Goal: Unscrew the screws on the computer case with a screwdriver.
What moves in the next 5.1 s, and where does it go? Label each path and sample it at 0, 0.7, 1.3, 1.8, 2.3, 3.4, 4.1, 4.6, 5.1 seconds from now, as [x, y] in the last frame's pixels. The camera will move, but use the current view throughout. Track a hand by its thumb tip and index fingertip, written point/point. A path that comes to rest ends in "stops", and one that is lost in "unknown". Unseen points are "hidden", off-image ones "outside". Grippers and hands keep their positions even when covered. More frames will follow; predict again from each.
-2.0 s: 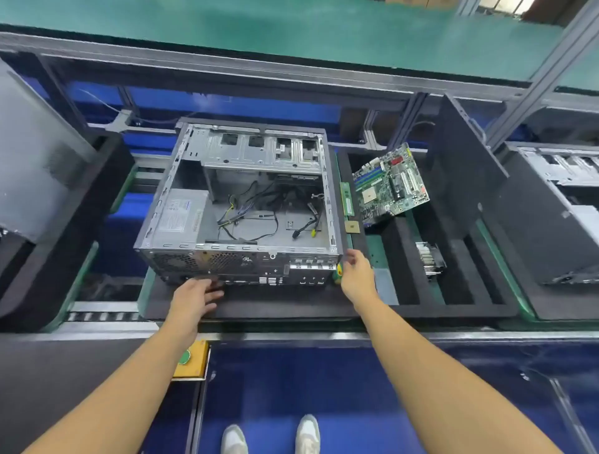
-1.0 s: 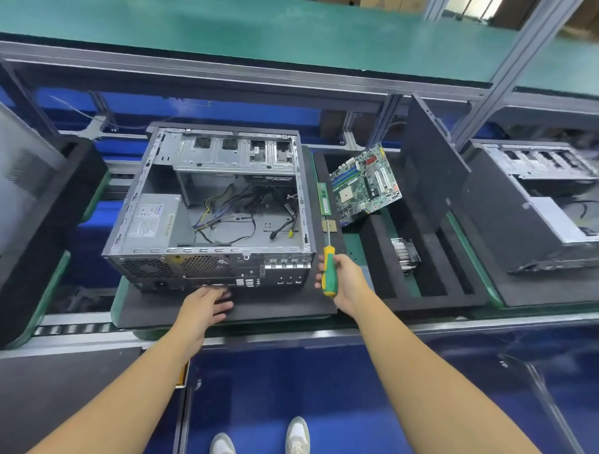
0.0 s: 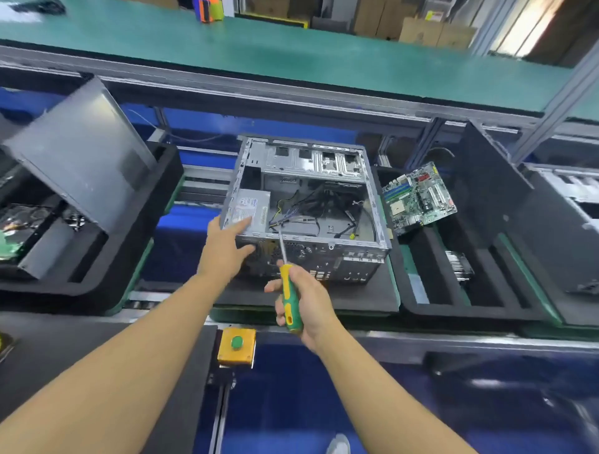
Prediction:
green and yellow screwdriver: [289, 286] [284, 307] [281, 309] [282, 310] [276, 310] [277, 290] [275, 313] [278, 312] [280, 311]
left hand: [254, 247]/[247, 218] [275, 256]/[282, 231] [271, 249]/[282, 229] [272, 250]/[281, 231] [269, 256]/[278, 231] [271, 253]/[280, 231] [279, 295]/[279, 305] [292, 294]/[290, 297] [284, 286]/[294, 296]
right hand: [286, 269]/[274, 265] [283, 288]/[277, 274] [281, 291]/[275, 276] [283, 292]/[274, 284] [275, 295]/[262, 297] [271, 286]/[271, 288] [276, 312]/[264, 320] [268, 320]/[272, 323] [281, 312]/[266, 320]

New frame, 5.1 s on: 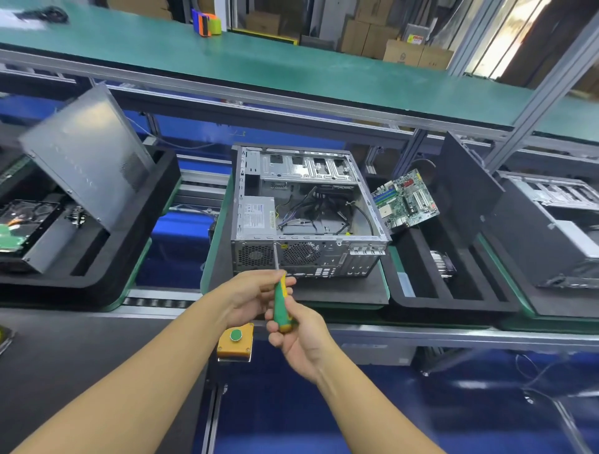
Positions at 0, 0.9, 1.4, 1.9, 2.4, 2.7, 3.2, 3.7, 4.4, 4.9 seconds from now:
green and yellow screwdriver: [281, 296] [279, 292] [282, 291] [282, 293] [281, 293] [278, 293] [278, 295] [279, 295] [288, 301] [392, 275]
left hand: [284, 273]/[294, 282] [285, 284]/[289, 286] [284, 279]/[284, 284] [281, 283]/[292, 281] [282, 281]/[292, 276] [294, 279]/[287, 284] [284, 259]/[284, 267] [278, 244]/[280, 250] [263, 251]/[268, 251] [372, 273]/[377, 273]
right hand: [282, 297]/[268, 304] [273, 292]/[268, 300] [271, 302]/[277, 299] [286, 297]/[266, 302] [282, 294]/[262, 303] [268, 298]/[267, 299] [274, 302]/[275, 298] [275, 297]/[275, 295] [288, 303]/[281, 304] [392, 264]/[385, 260]

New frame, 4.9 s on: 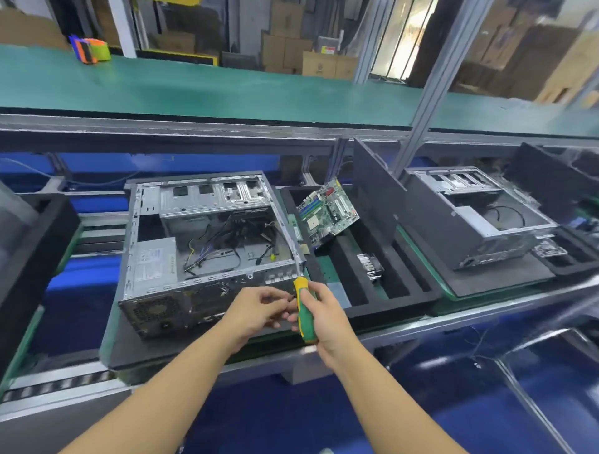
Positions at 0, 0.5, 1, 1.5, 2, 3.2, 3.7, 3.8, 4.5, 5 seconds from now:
green and yellow screwdriver: [303, 301] [389, 262] [383, 264] [366, 266] [345, 282] hidden hidden hidden [359, 272] [360, 273]
clear plastic screw box: [340, 294] [340, 294] [340, 294] [343, 298] [338, 304] [346, 283] [347, 287] [347, 288] [348, 295] [349, 295]
left hand: [285, 302]/[291, 301] [339, 275]/[340, 279] [338, 281]/[340, 279] [326, 280]/[327, 277] [329, 278]/[329, 275] [335, 270]/[331, 267] [329, 272]/[326, 277] [332, 271]/[328, 276] [326, 282]/[332, 288] [334, 281]/[342, 281]
right hand: [301, 290]/[295, 287] [390, 264]/[387, 259] [383, 266]/[382, 260] [367, 274]/[365, 268] [340, 287]/[345, 285] [332, 302]/[337, 284] [330, 293]/[334, 288] [331, 294]/[336, 285] [355, 282]/[362, 273] [355, 281]/[363, 273]

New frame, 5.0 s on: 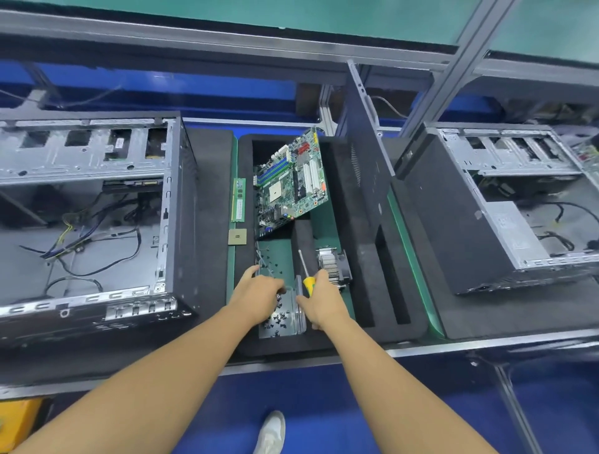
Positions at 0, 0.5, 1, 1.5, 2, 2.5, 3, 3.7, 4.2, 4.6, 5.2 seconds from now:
green and yellow screwdriver: [309, 285] [310, 270] [221, 304] outside outside outside outside outside outside outside outside
clear plastic screw box: [284, 315] [275, 312] [270, 314] [264, 316] stops
left hand: [270, 291]/[284, 289] [242, 297]/[266, 286] [177, 338]/[179, 350] outside outside outside outside outside outside outside outside
right hand: [298, 296]/[313, 285] [304, 271]/[306, 270] [221, 297]/[214, 286] outside outside outside outside outside outside outside outside

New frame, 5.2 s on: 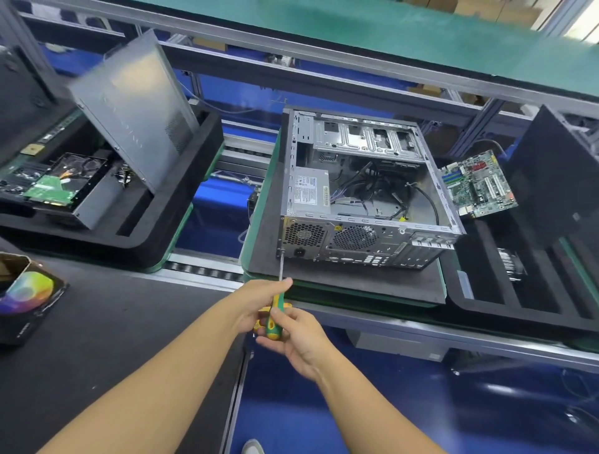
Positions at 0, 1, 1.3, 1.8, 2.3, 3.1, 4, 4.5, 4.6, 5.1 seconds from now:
green and yellow screwdriver: [278, 304] [278, 307] [282, 303] [288, 300] [290, 299] [333, 301] [548, 259] [535, 255] stops
clear plastic screw box: [465, 285] [465, 285] [465, 285] [465, 285] [465, 285] [465, 285] [465, 285] [451, 295] [453, 295] [459, 291]
left hand: [292, 284]/[289, 296] [289, 287]/[291, 294] [288, 291]/[288, 288] [298, 292]/[293, 292] [285, 264]/[287, 267] [278, 258]/[282, 264] [473, 257]/[475, 259] [448, 259]/[445, 260] [450, 256]/[447, 256] [463, 265]/[461, 268]
right hand: [270, 310]/[265, 314] [277, 313]/[268, 315] [274, 303]/[269, 306] [276, 304]/[275, 308] [278, 305]/[280, 301] [330, 299]/[327, 307] [544, 253]/[542, 248] [532, 253]/[529, 248] stops

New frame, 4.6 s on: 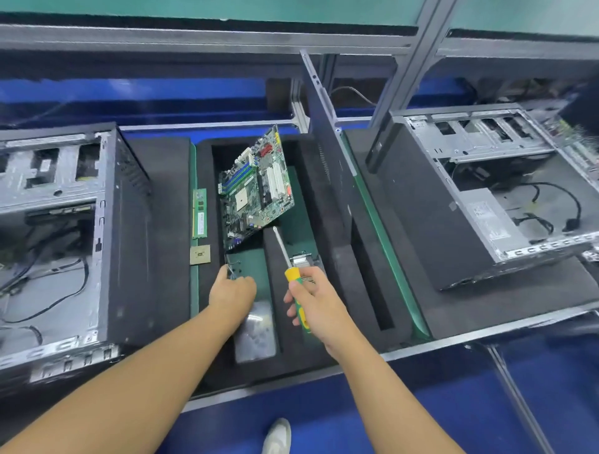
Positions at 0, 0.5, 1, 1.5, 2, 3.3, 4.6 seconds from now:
green and yellow screwdriver: [296, 286] [296, 286] [293, 301] [149, 350] outside outside outside
clear plastic screw box: [256, 334] [255, 333] [248, 335] [227, 351] stops
left hand: [236, 290]/[241, 285] [245, 302]/[246, 305] [242, 299]/[246, 298] [140, 353]/[153, 359] outside outside outside
right hand: [291, 282]/[288, 275] [291, 280]/[286, 274] [286, 290]/[283, 282] [140, 333]/[128, 331] outside outside outside

